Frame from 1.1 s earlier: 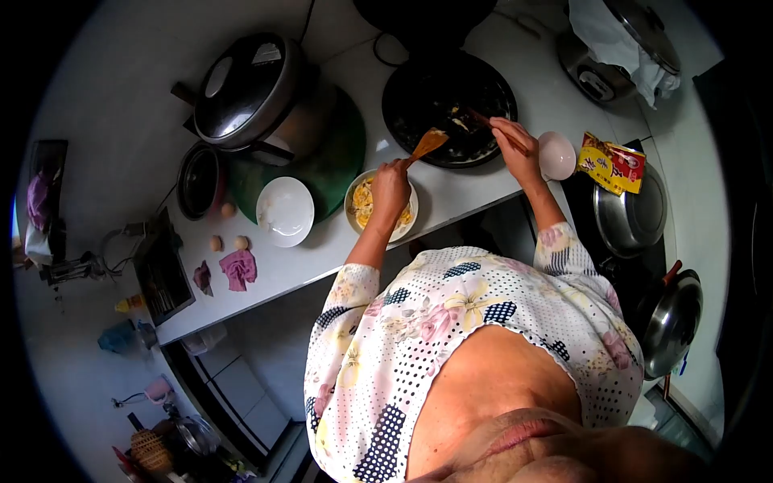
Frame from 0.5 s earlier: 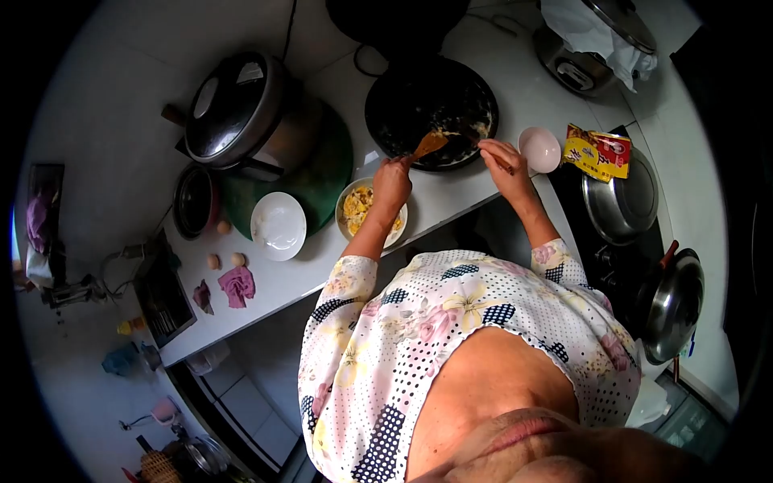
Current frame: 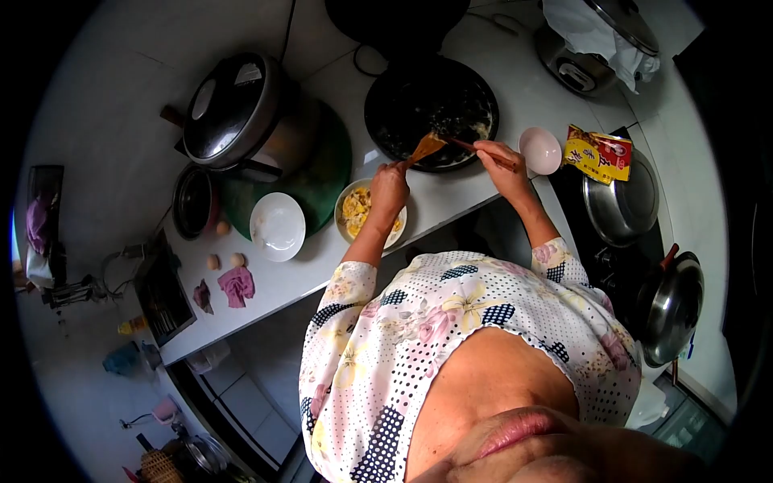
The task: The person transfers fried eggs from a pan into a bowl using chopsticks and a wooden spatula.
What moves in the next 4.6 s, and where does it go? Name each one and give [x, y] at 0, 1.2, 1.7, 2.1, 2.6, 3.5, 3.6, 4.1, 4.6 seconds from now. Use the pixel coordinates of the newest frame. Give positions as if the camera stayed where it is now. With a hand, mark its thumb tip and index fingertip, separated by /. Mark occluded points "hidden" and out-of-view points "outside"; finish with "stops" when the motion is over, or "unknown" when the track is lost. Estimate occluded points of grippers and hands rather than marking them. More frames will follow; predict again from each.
wooden spatula: [420, 151] [389, 230] [393, 227] [392, 235] [355, 228] [373, 209] [358, 221] [353, 217] [389, 201]
pair of brown chopsticks: [479, 151] [462, 173] [491, 149] [477, 145] [415, 179] [498, 180] [497, 175] [440, 188] [450, 191]
scrap of fried egg: [435, 135] [399, 203] hidden hidden hidden hidden hidden hidden hidden
left hand: [400, 174]/[411, 162] [375, 263]/[376, 254] [382, 266]/[380, 256] [379, 274]/[377, 264] [358, 264]/[354, 256] [369, 248]/[364, 239] [356, 260]/[351, 251] [343, 251]/[341, 240] [375, 236]/[371, 220]
right hand: [481, 153]/[479, 145] [484, 167]/[478, 164] [503, 142]/[497, 137] [494, 135]/[489, 131] [427, 165]/[419, 162] [498, 180]/[495, 172] [501, 173]/[495, 166] [470, 175]/[458, 176] [456, 211]/[455, 199]

